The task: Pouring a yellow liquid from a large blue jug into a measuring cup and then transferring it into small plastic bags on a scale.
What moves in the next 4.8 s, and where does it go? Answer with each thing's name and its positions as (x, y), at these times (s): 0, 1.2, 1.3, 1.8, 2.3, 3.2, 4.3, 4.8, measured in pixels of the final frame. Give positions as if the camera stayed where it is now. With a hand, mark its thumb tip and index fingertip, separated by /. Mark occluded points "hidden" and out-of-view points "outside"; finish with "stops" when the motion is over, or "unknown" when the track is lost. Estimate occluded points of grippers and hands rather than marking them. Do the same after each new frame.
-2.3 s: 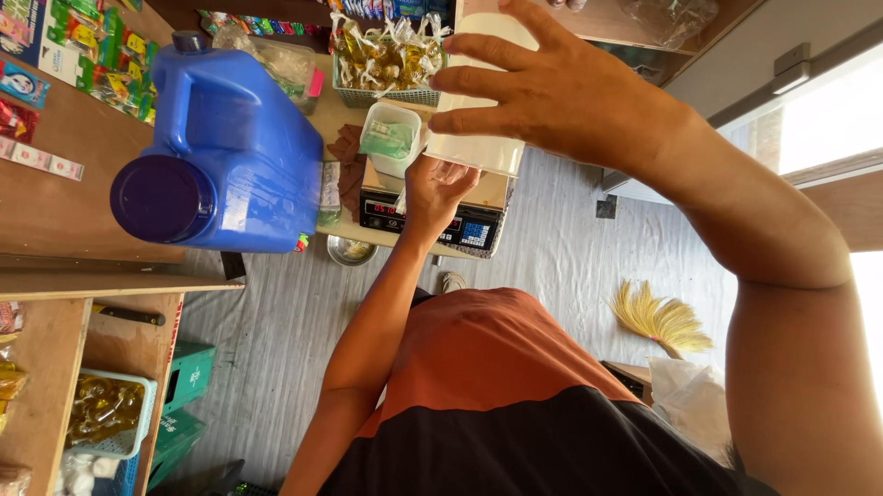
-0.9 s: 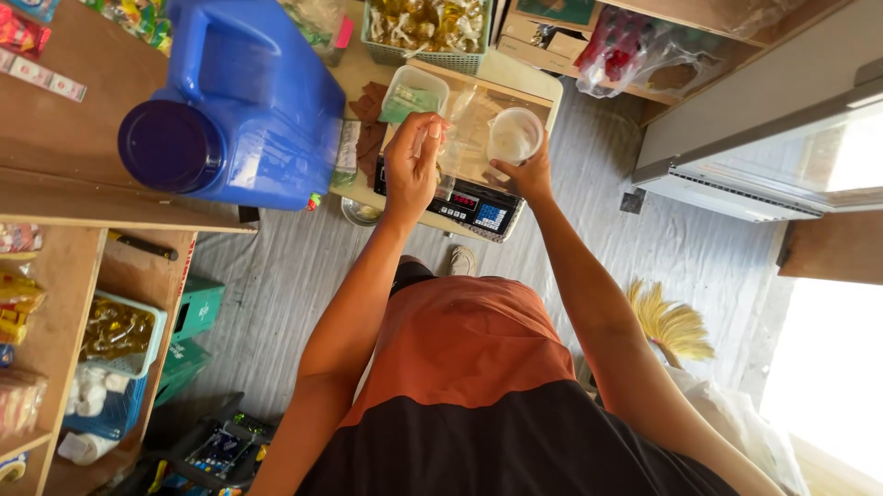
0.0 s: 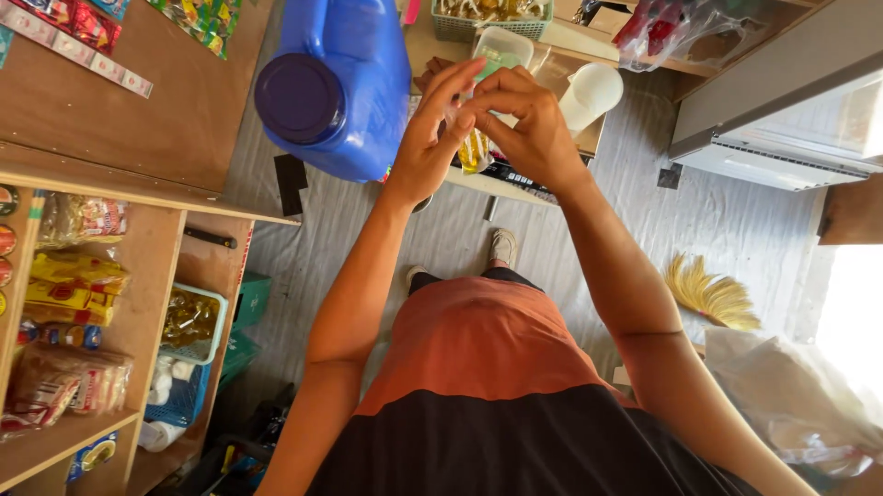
small clear plastic bag of yellow liquid: (472, 143) (404, 204) (407, 206) (405, 203) (401, 200) (387, 203) (377, 200) (377, 201)
left hand: (472, 113)/(481, 67) (418, 175)/(429, 196) (416, 179)/(432, 196) (419, 185)/(433, 193) (416, 168)/(428, 191) (369, 156)/(397, 184) (351, 152)/(375, 171) (347, 161)/(368, 180)
right hand: (468, 119)/(469, 110) (394, 156)/(392, 154) (397, 155)/(395, 153) (398, 152)/(397, 152) (394, 150)/(395, 152) (422, 212)/(393, 209) (373, 257)/(417, 195) (376, 252)/(412, 197)

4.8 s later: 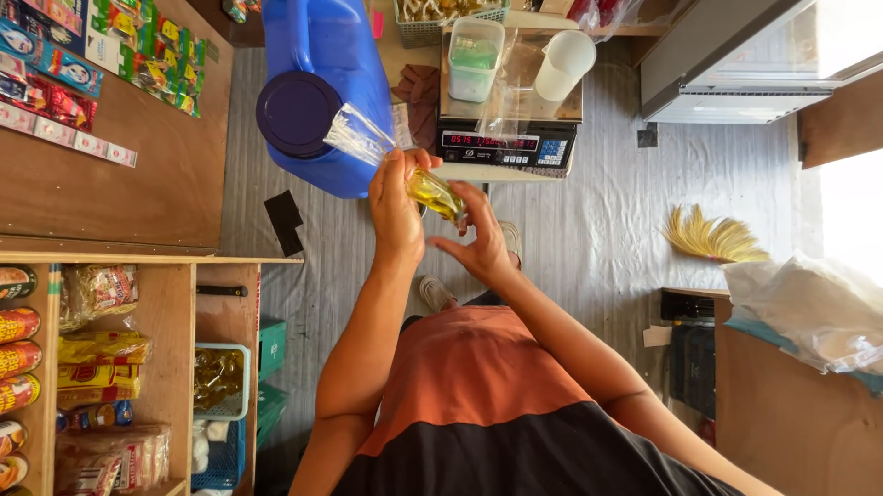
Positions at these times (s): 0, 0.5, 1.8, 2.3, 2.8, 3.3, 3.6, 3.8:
small clear plastic bag of yellow liquid: (426, 189) (430, 194) (436, 193) (436, 183) (444, 186) (489, 151) (533, 110) (575, 84)
left hand: (395, 153)/(417, 169) (396, 152)/(413, 170) (412, 151)/(423, 181) (409, 136)/(443, 151) (418, 142)/(453, 147) (471, 98)/(487, 124) (512, 61)/(536, 74) (559, 29)/(586, 40)
right hand: (431, 241)/(457, 179) (436, 246)/(464, 180) (468, 211)/(449, 193) (477, 204)/(444, 212) (456, 213)/(468, 181) (499, 183)/(511, 152) (524, 150)/(557, 105) (571, 119)/(597, 69)

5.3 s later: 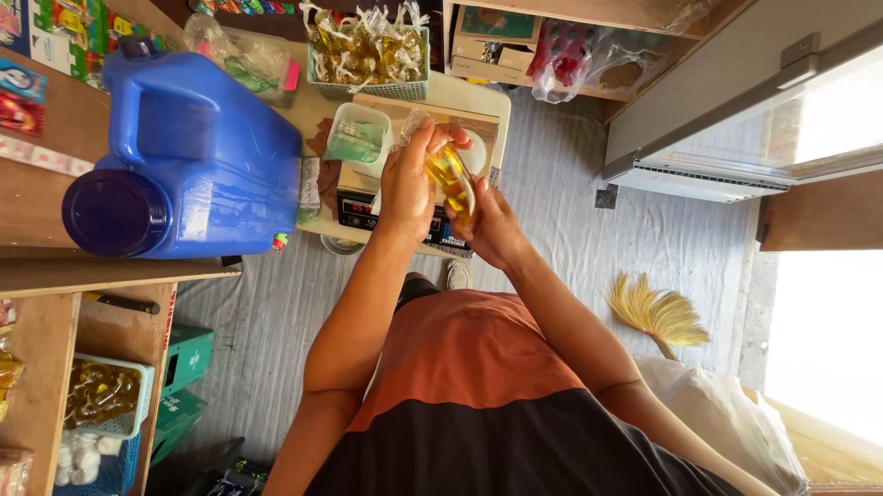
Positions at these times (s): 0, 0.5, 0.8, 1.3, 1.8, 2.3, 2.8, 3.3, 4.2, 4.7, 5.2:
small clear plastic bag of yellow liquid: (448, 174) (456, 177) (456, 185) (463, 210) (466, 219) (478, 220) (440, 214) (463, 233) (437, 239) (389, 257) (287, 272)
left hand: (423, 124)/(457, 138) (427, 126)/(452, 147) (428, 130)/(446, 153) (471, 158)/(480, 183) (481, 181)/(484, 208) (486, 213)/(481, 222) (459, 219)/(440, 202) (463, 240)/(460, 211) (469, 244)/(461, 219) (406, 266)/(388, 234) (279, 256)/(290, 241)
right hand: (482, 183)/(456, 178) (498, 193)/(447, 225) (446, 221)/(480, 180) (484, 191)/(488, 140) (496, 139)/(507, 104) (511, 205)/(511, 196) (456, 212)/(458, 217) (466, 199)/(472, 200) (442, 231)/(437, 222) (389, 241)/(389, 234) (301, 240)/(309, 234)

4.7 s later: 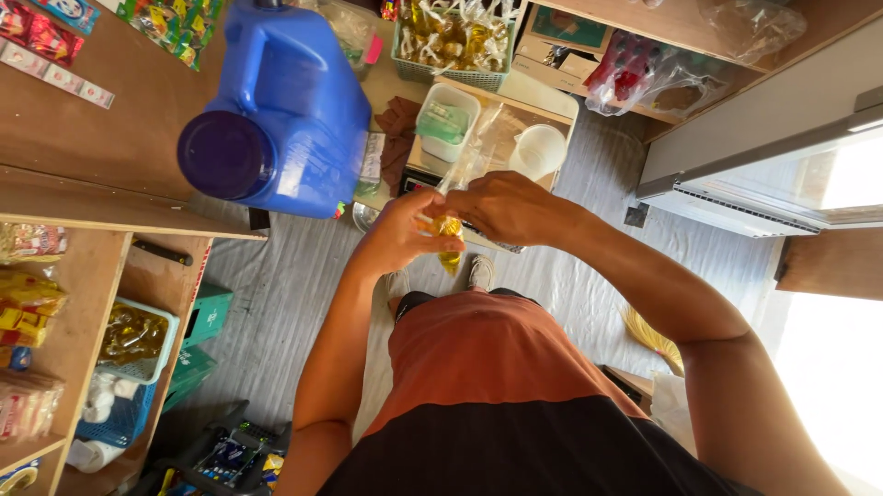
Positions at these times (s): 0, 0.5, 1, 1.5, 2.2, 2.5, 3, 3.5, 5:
small clear plastic bag of yellow liquid: (448, 234) (353, 233) (311, 244) (311, 252) (315, 241) (298, 247) (296, 248) (303, 234) (340, 259)
left hand: (461, 246)/(447, 213) (349, 216)/(358, 204) (346, 253)/(351, 231) (319, 247)/(341, 227) (326, 224)/(347, 209) (325, 256)/(334, 234) (300, 229)/(330, 230) (329, 250)/(340, 219) (288, 254)/(288, 244)
right hand: (456, 218)/(455, 212) (372, 203)/(380, 199) (329, 230)/(314, 223) (320, 220)/(329, 216) (337, 210)/(335, 204) (325, 225)/(330, 225) (319, 221)/(325, 219) (317, 222)/(313, 216) (328, 253)/(328, 264)

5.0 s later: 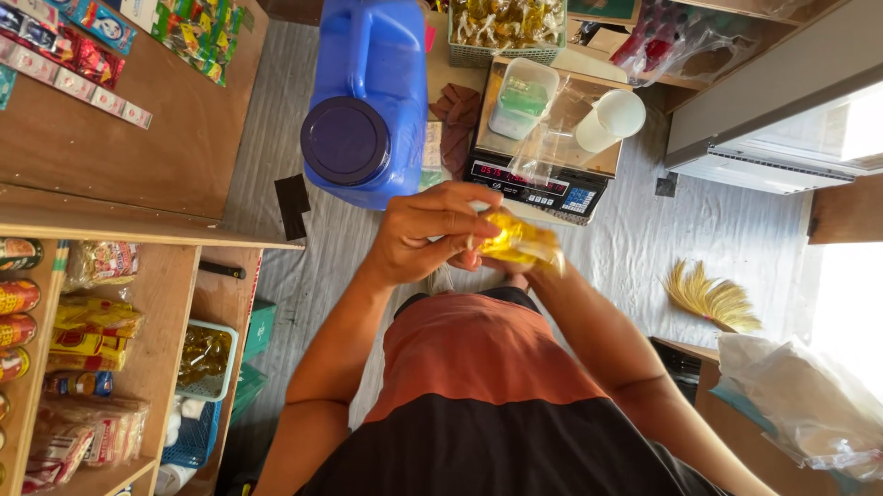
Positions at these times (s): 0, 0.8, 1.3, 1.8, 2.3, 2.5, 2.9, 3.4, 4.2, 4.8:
small clear plastic bag of yellow liquid: (516, 240) (370, 177) (354, 140) (359, 129) (360, 125) (362, 125) (368, 122) (363, 121) stops
left hand: (478, 239)/(490, 227) (355, 152)/(362, 141) (337, 103)/(340, 95) (344, 100)/(344, 95) (339, 104)/(341, 94) (345, 107)/(345, 99) (350, 109)/(350, 101) (349, 102)/(347, 92) stops
right hand: (486, 238)/(482, 249) (366, 146)/(356, 142) (358, 103)/(348, 99) (368, 100)/(359, 94) (363, 102)/(358, 95) (363, 100)/(363, 98) (366, 97)/(384, 119) (362, 99)/(350, 91) (367, 107)/(364, 97) (364, 109)/(358, 94)

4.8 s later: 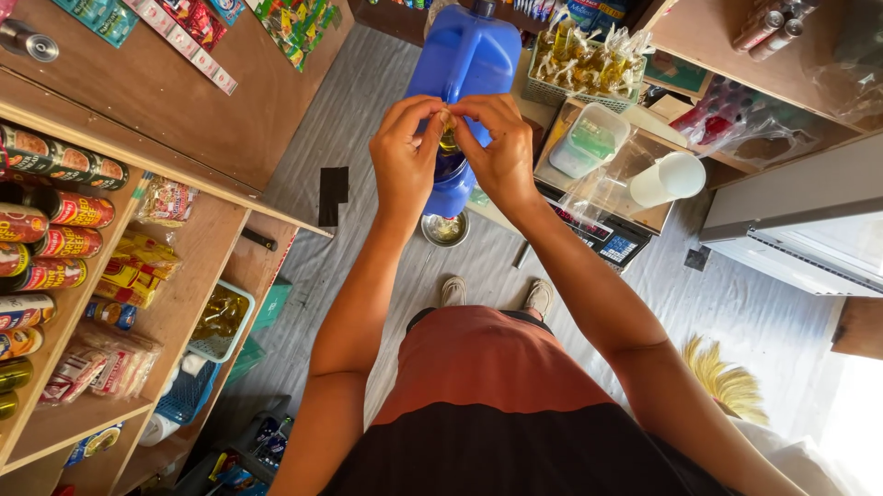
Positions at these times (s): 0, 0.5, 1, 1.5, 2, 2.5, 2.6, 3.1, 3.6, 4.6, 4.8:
small clear plastic bag of yellow liquid: (447, 138) (447, 138) (450, 135) (444, 120) (441, 123) (430, 117) (430, 116) (422, 107) (416, 125) (422, 135) (423, 137)
left hand: (444, 112)/(443, 102) (448, 117)/(447, 108) (453, 115)/(444, 109) (445, 117)/(441, 109) (441, 119)/(438, 113) (439, 107)/(434, 111) (431, 106)/(433, 110) (422, 104)/(422, 105) (427, 106)/(426, 103) (445, 118)/(432, 105) (447, 118)/(434, 107)
right hand: (453, 121)/(452, 107) (453, 117)/(458, 108) (454, 116)/(457, 107) (453, 118)/(447, 113) (446, 117)/(443, 113) (439, 110)/(435, 102) (439, 112)/(434, 101) (430, 117)/(432, 101) (435, 120)/(438, 109) stops

